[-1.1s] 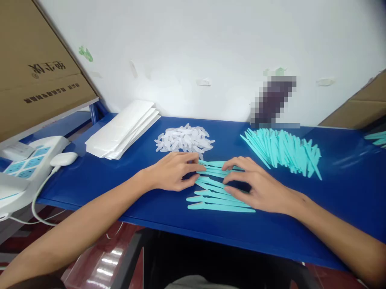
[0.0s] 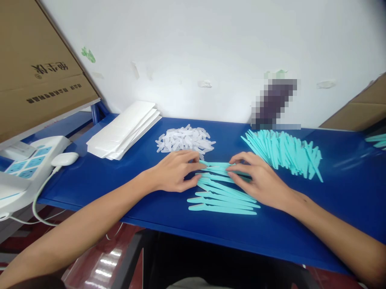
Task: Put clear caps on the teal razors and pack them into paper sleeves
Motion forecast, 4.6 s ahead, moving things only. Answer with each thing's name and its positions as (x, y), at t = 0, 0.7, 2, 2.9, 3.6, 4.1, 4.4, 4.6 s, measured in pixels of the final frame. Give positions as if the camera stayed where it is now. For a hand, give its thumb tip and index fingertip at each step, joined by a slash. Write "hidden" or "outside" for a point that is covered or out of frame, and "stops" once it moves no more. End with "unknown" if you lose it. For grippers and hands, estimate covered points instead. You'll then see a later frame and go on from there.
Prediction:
teal razor: hidden hidden (223, 173) (229, 155) (238, 154) (225, 158) (224, 163) (224, 163)
clear razor cap: hidden hidden hidden (197, 149) (199, 145) (205, 153) (209, 160) (206, 159)
left hand: (201, 176)/(207, 169) (205, 184)/(214, 171) (200, 166)/(205, 161) (200, 154)/(202, 151) (200, 149)/(200, 147) (205, 155)/(201, 153) (210, 161)/(209, 159) (206, 161)/(211, 154)
right hand: (231, 174)/(226, 175) (233, 170)/(227, 169) (236, 166)/(241, 171) (238, 157)/(237, 160) (229, 172)/(234, 157) (236, 163)/(225, 159) (231, 166)/(220, 160) (232, 165)/(224, 157)

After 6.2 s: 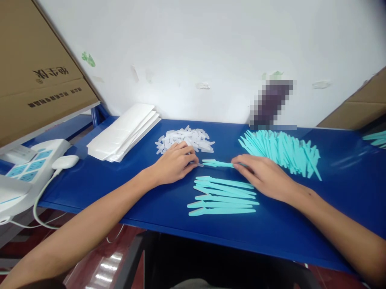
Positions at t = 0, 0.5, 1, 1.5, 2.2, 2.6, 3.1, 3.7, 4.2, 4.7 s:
teal razor: (226, 181) (226, 181) (226, 181) (224, 180) (233, 155) (230, 159) (223, 164) stops
teal razor: hidden hidden hidden hidden hidden (223, 180) (223, 180) (223, 180) (222, 179) (230, 156)
clear razor cap: hidden hidden hidden hidden (198, 159) (202, 159) (206, 161) (207, 158) (207, 158) hidden
left hand: (197, 165)/(197, 165) (199, 166)/(199, 167) (194, 156)/(197, 156) (187, 154)/(194, 150) (194, 160)/(196, 158) (201, 161)/(200, 162) (204, 162)/(205, 165) (188, 153)/(194, 149) (194, 158)/(201, 152) (195, 157)/(195, 157)
right hand: (236, 167)/(231, 168) (235, 167)/(230, 168) (233, 170)/(230, 167) (229, 182)/(227, 182) (236, 164)/(234, 156) (237, 165)/(229, 161) (235, 167)/(225, 164) (231, 172)/(226, 171) (232, 179)/(229, 181) (238, 162)/(239, 167)

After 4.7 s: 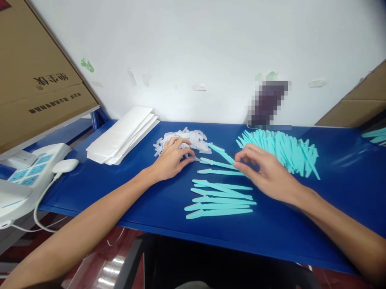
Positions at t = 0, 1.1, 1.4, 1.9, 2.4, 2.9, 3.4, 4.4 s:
teal razor: (227, 157) (221, 157) (221, 158) (220, 160) (224, 164) (224, 164) hidden hidden
teal razor: (222, 185) (222, 185) (222, 185) (222, 185) (222, 185) (218, 185) (223, 161) (223, 160)
clear razor cap: (197, 159) (202, 155) (202, 155) (204, 158) (207, 156) (207, 156) hidden hidden
left hand: (193, 158)/(193, 158) (199, 158)/(200, 157) (199, 159)/(200, 156) (205, 164)/(208, 156) (185, 155)/(191, 152) (188, 156)/(194, 155) (191, 158)/(193, 158) (196, 159)/(201, 153)
right hand: (235, 163)/(236, 167) (238, 163)/(225, 155) (239, 163)/(227, 155) (230, 166)/(223, 158) (229, 172)/(229, 162) (225, 187)/(229, 194) (235, 165)/(235, 169) (235, 165)/(228, 164)

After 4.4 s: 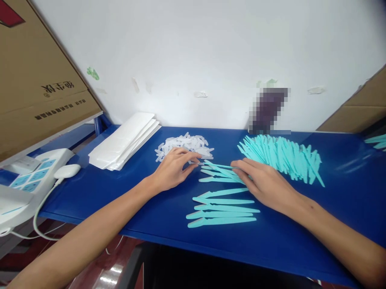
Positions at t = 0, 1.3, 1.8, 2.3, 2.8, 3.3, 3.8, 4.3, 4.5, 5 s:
teal razor: (226, 192) (226, 192) (226, 192) (226, 192) (223, 193) (223, 176) (228, 159) (232, 153) stops
teal razor: (223, 201) (223, 201) (223, 201) (223, 201) (222, 196) (222, 180) (225, 162) stops
clear razor cap: hidden hidden hidden (189, 161) (189, 161) (193, 165) (199, 160) stops
left hand: (197, 165)/(202, 159) (211, 180)/(209, 174) (198, 168)/(203, 165) (185, 157)/(191, 158) (183, 163)/(190, 158) (191, 165)/(190, 165) (199, 164)/(199, 161) stops
right hand: (237, 171)/(230, 171) (236, 176)/(230, 172) (230, 181)/(224, 167) (232, 185)/(224, 178) (231, 197)/(229, 195) (234, 182)/(232, 183) (243, 166)/(234, 162) (245, 162)/(236, 159) stops

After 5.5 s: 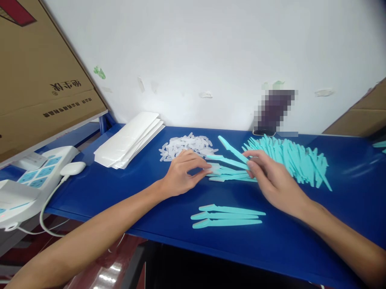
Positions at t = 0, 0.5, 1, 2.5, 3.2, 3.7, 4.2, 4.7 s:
teal razor: (235, 152) (238, 153) (232, 158) (230, 169) (227, 169) (224, 171) (227, 170) hidden
teal razor: (230, 161) (232, 164) (228, 171) (228, 189) stops
clear razor cap: (213, 167) (207, 160) (213, 170) hidden hidden hidden hidden hidden
clear razor cap: hidden hidden hidden (199, 166) (200, 169) (210, 170) hidden hidden
left hand: (212, 172)/(211, 171) (207, 165)/(204, 162) (212, 174)/(212, 172) (193, 169)/(198, 168) (197, 170)/(196, 170) (207, 174)/(210, 172) (218, 188)/(216, 174) (183, 163)/(184, 156)
right hand: (250, 162)/(242, 158) (253, 162)/(245, 159) (246, 168)/(238, 164) (245, 173)/(241, 174) (242, 174)/(235, 170) (240, 179)/(231, 176) (243, 179)/(249, 184) (233, 210)/(234, 207)

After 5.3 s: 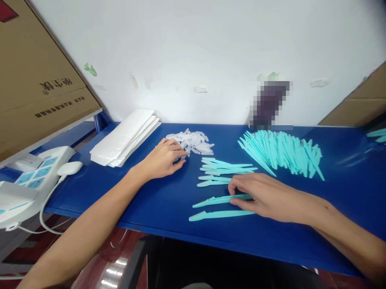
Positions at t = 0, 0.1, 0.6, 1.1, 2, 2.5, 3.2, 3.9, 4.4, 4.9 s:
teal razor: (226, 198) (226, 197) (226, 163) (225, 157) (225, 158) (229, 157) (225, 163) stops
teal razor: (223, 201) (223, 198) (224, 166) (222, 159) (222, 165) (223, 164) hidden hidden hidden hidden
clear razor cap: hidden (187, 155) (195, 151) (199, 152) (204, 163) hidden hidden hidden hidden hidden
left hand: (186, 160)/(188, 156) (186, 157)/(190, 154) (191, 154)/(194, 152) (190, 156)/(202, 149) (205, 168)/(209, 160) (186, 164)/(186, 158) (203, 159)/(198, 154) (205, 163)/(199, 159) (212, 180)/(202, 173) (211, 178)/(207, 176)
right hand: (232, 200)/(235, 200) (232, 202)/(239, 202) (237, 172)/(231, 167) (243, 168)/(228, 157) (238, 167)/(228, 159) (240, 165)/(231, 160) (238, 170)/(231, 166) (237, 171)/(226, 166) (232, 174)/(228, 170) (230, 175)/(236, 176)

